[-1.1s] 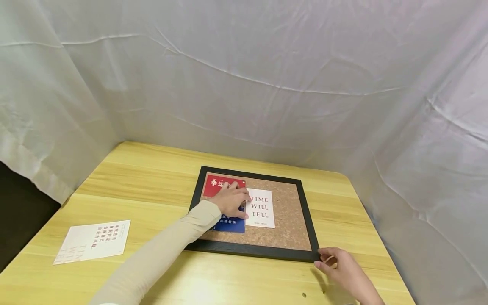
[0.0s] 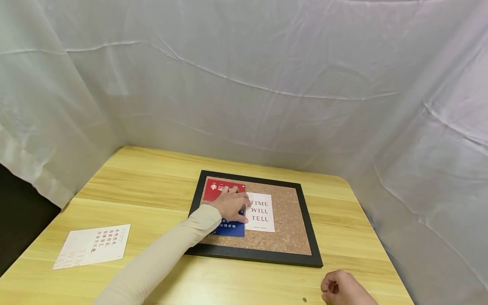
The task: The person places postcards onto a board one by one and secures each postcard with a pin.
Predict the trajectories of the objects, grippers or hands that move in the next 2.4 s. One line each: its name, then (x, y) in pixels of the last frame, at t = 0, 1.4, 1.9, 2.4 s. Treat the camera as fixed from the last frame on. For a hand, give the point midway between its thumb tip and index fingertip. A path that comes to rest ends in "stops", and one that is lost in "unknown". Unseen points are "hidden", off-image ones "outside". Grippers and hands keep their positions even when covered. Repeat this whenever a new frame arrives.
small metal pushpin: hidden (311, 249) (306, 237) (299, 224)
right hand: (324, 297) (314, 253) (307, 239) (302, 226)

